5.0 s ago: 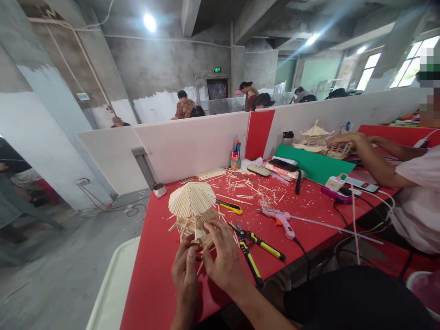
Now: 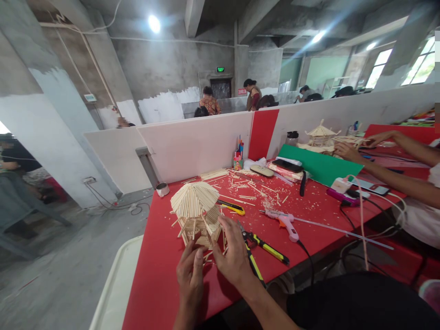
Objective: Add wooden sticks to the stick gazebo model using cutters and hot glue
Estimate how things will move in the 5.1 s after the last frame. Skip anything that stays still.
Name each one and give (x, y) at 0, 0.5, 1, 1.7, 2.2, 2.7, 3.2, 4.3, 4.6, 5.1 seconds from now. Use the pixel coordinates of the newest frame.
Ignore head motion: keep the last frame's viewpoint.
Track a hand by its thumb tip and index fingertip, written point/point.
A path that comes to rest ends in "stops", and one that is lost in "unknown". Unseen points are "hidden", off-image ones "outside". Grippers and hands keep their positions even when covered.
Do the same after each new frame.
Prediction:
thin wooden stick: hidden hidden hidden hidden hidden hidden hidden (202, 223) (201, 224) (194, 228)
right hand: (216, 241)/(220, 218) (225, 243)/(227, 219) (253, 255)/(253, 235) (254, 252)/(252, 230) (252, 248)/(252, 229) (251, 249)/(252, 231) (251, 249)/(252, 231) (246, 249)/(239, 242) stops

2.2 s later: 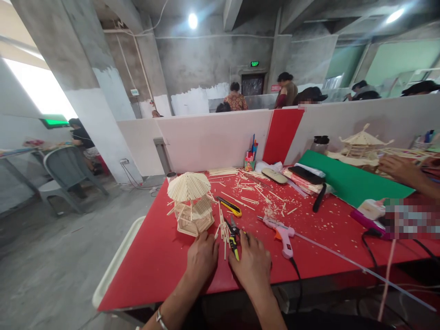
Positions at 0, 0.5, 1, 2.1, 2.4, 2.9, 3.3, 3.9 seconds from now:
thin wooden stick: hidden hidden hidden (201, 206) (201, 207) (193, 210) stops
left hand: (215, 241)/(214, 246) (207, 245)/(208, 251) (206, 244)/(208, 248) (193, 223)/(190, 225) (195, 223)/(190, 237) (189, 223)/(187, 236) (188, 225)/(187, 237) (194, 226)/(192, 236)
right hand: (236, 249)/(242, 231) (236, 251)/(242, 233) (236, 250)/(242, 234) (225, 247)/(219, 239) (225, 247)/(218, 239) stops

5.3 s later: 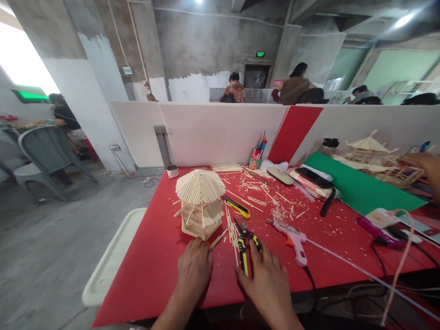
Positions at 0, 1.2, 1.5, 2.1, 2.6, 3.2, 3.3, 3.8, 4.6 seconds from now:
yellow and black cutters: (245, 240) (245, 240) (245, 240) (245, 240) (247, 241) (272, 238) (273, 240) (244, 255) (232, 244)
thin wooden stick: (219, 238) (219, 238) (226, 241) (204, 237) (224, 261) (226, 248) (221, 248) (208, 240) (194, 232)
left hand: (206, 249)/(208, 254) (202, 250)/(209, 248) (212, 247)/(218, 251) (192, 248)/(196, 251) (205, 264)/(211, 267) (214, 257)/(219, 266) (213, 258)/(217, 266) (201, 257)/(203, 267) (185, 245)/(188, 259)
right hand: (244, 265)/(252, 242) (244, 264)/(251, 241) (244, 264)/(251, 242) (244, 264)/(251, 242) (245, 266)/(257, 242) (288, 248)/(264, 247) (294, 250)/(258, 252) (246, 290)/(240, 259) (231, 261)/(229, 245)

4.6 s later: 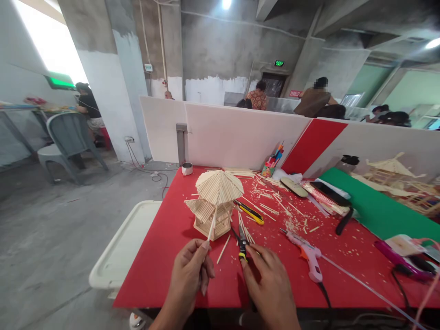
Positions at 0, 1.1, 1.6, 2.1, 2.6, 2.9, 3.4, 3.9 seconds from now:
yellow and black cutters: (243, 247) (247, 251) (290, 249) (303, 252) (299, 262) (260, 264) stops
thin wooden stick: (212, 228) (230, 244) (243, 262) (249, 251) (255, 239) (235, 242) (240, 236) (224, 236)
left hand: (209, 239)/(208, 253) (237, 250)/(232, 268) (237, 262)/(239, 263) (260, 279)/(268, 266) (254, 242)/(256, 251) (243, 244)/(237, 246) (245, 242)/(239, 244) (231, 237)/(226, 250)
right hand: (247, 263)/(245, 247) (255, 279)/(261, 251) (319, 263)/(273, 257) (348, 273)/(289, 264) (312, 309)/(286, 284) (262, 316)/(250, 287) (266, 307)/(254, 269) (264, 302)/(254, 264)

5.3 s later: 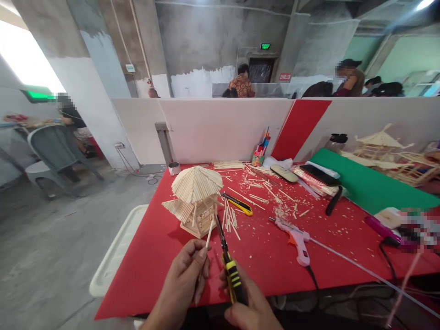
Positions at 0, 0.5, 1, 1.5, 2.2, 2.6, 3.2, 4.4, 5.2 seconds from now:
yellow and black cutters: (228, 261) (229, 265) (231, 269) (231, 267) (221, 267) (220, 268) (217, 269) (232, 258) (251, 250)
thin wooden stick: (208, 238) (222, 244) (226, 250) (217, 246) (214, 248) hidden hidden (208, 239) (209, 244)
left hand: (209, 244)/(209, 249) (224, 263)/(222, 243) (230, 272)/(234, 259) (219, 264)/(215, 240) (213, 260)/(213, 237) (212, 263)/(212, 239) (208, 264)/(208, 244) (210, 249)/(209, 236) (211, 245)/(211, 254)
right hand: (234, 311)/(223, 267) (227, 313)/(217, 270) (218, 308)/(216, 270) (220, 304)/(220, 271) (220, 317)/(227, 261) (219, 312)/(227, 263) (220, 311)/(229, 262) (232, 297)/(236, 254) (256, 275)/(258, 242)

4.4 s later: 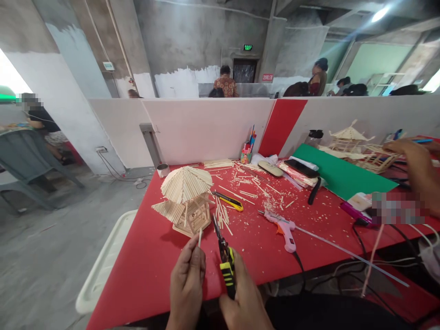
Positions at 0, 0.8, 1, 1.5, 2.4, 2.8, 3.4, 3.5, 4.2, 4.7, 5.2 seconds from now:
yellow and black cutters: (225, 255) (242, 245) (241, 254) (250, 245) (238, 246) (238, 246) (238, 246) (238, 246) (241, 250) (238, 240) (233, 238)
thin wooden stick: (200, 239) (201, 244) (198, 237) (204, 245) (181, 235) (181, 234) (180, 237) (182, 244) (213, 241) (218, 237) (212, 235)
left hand: (202, 249)/(201, 236) (203, 245)/(204, 254) (198, 240)/(198, 251) (205, 249)/(202, 260) (181, 237)/(184, 240) (183, 234)/(184, 236) (184, 232)/(188, 239) (187, 236)/(191, 244) (216, 244)/(217, 243) (222, 238)/(221, 240) (215, 234)/(218, 240)
right hand: (226, 293)/(228, 251) (248, 268)/(248, 237) (253, 283)/(248, 241) (258, 268)/(259, 234) (187, 228)/(177, 221) (188, 229)/(178, 219) (189, 235)/(181, 219) (202, 235)/(194, 220) (261, 283)/(252, 243) (240, 252)/(244, 235) (228, 202)/(232, 197)

